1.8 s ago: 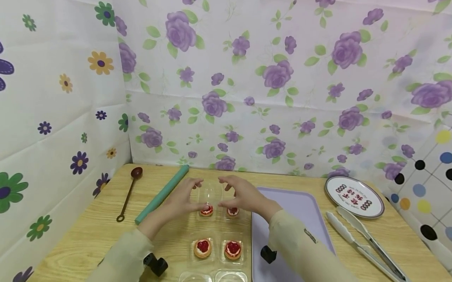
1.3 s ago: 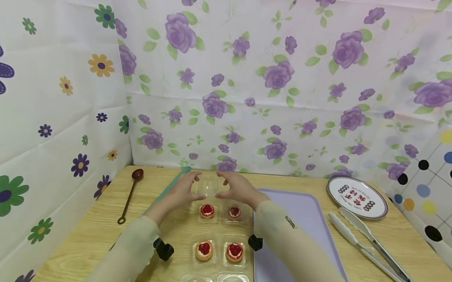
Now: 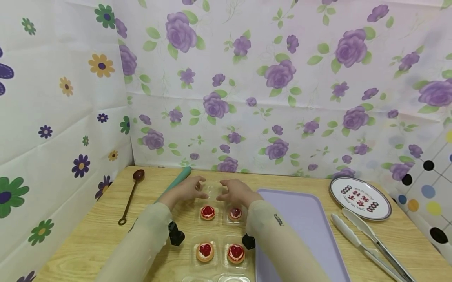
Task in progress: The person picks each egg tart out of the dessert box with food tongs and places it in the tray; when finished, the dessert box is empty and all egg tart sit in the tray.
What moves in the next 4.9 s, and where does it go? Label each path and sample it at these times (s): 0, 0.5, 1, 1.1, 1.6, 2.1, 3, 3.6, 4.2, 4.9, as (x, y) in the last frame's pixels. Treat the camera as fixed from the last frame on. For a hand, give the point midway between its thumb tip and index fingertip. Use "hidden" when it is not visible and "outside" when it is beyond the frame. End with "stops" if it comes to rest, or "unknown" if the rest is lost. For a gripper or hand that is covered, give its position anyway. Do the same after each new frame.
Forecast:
left hand: (205, 186) (205, 184) (207, 180) (208, 182) (215, 190) (221, 201) (226, 209) (224, 210) stops
right hand: (216, 188) (217, 187) (220, 180) (221, 180) (227, 184) (234, 195) (231, 204) (228, 211) stops

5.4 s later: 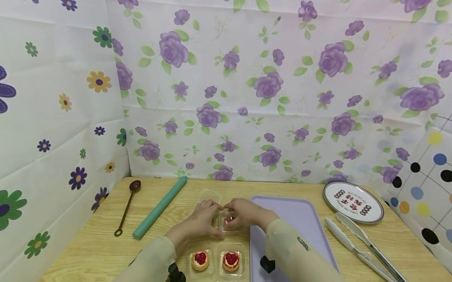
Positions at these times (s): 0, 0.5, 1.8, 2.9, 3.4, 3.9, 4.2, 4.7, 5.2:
clear plastic lid: (229, 220) (229, 220) (229, 220) (228, 220) (229, 219) (229, 216) (231, 214) (236, 209) (239, 203)
right hand: (221, 216) (221, 216) (223, 217) (221, 216) (221, 215) (221, 213) (223, 211) (225, 204) (230, 198)

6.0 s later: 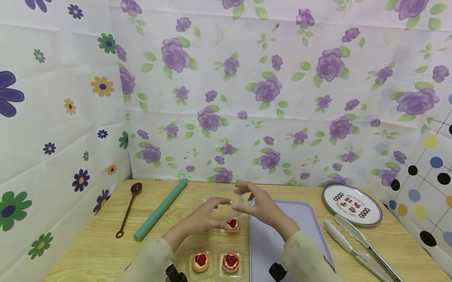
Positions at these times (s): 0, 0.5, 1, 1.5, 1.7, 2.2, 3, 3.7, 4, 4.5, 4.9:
clear plastic lid: (240, 201) (235, 200) (227, 199) (224, 197) (224, 196) (227, 193) (231, 200) stops
left hand: (229, 211) (229, 207) (222, 203) (217, 196) (218, 195) (219, 192) (223, 198) (225, 198) (226, 194) (230, 187) (232, 188)
right hand: (230, 194) (231, 193) (231, 192) (230, 193) (230, 193) (232, 190) (235, 198) (235, 198) (234, 189) (235, 179) (239, 181)

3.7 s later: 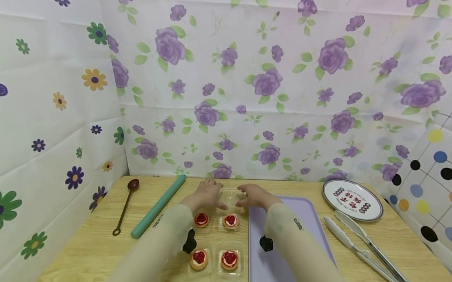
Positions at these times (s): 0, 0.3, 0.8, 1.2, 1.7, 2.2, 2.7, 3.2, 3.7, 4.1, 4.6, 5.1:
left hand: (223, 194) (225, 191) (229, 184) (231, 185) (233, 205) (227, 224) (219, 241) (218, 249) (217, 253) stops
right hand: (234, 194) (233, 186) (233, 176) (238, 178) (255, 200) (281, 218) (305, 223) (324, 221) (342, 221) (354, 231) (357, 246) (356, 248)

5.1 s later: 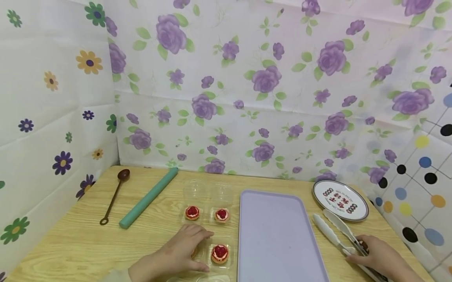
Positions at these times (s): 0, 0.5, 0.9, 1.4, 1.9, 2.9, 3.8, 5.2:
white-tipped metal food tongs: (351, 246) (351, 232) (346, 222) (316, 219) (282, 223) (260, 238) (259, 241) (258, 242)
right hand: (343, 245) (344, 233) (343, 224) (318, 223) (293, 229) (266, 246) (261, 250) (262, 249)

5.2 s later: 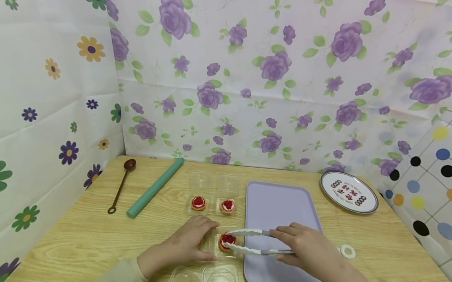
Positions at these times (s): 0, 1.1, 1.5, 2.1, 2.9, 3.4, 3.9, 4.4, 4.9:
white-tipped metal food tongs: (272, 243) (268, 237) (278, 228) (310, 228) (344, 249) (345, 255) (340, 246) (311, 232) (284, 226)
egg tart with red topping: (227, 242) (228, 240) (236, 227) (263, 223) (294, 240) (296, 247) stops
left hand: (216, 238) (216, 238) (216, 238) (216, 238) (216, 237) (216, 238) (214, 234) (199, 233) (190, 234)
right hand: (269, 242) (264, 237) (275, 229) (306, 230) (339, 250) (341, 255) (338, 246) (310, 233) (282, 225)

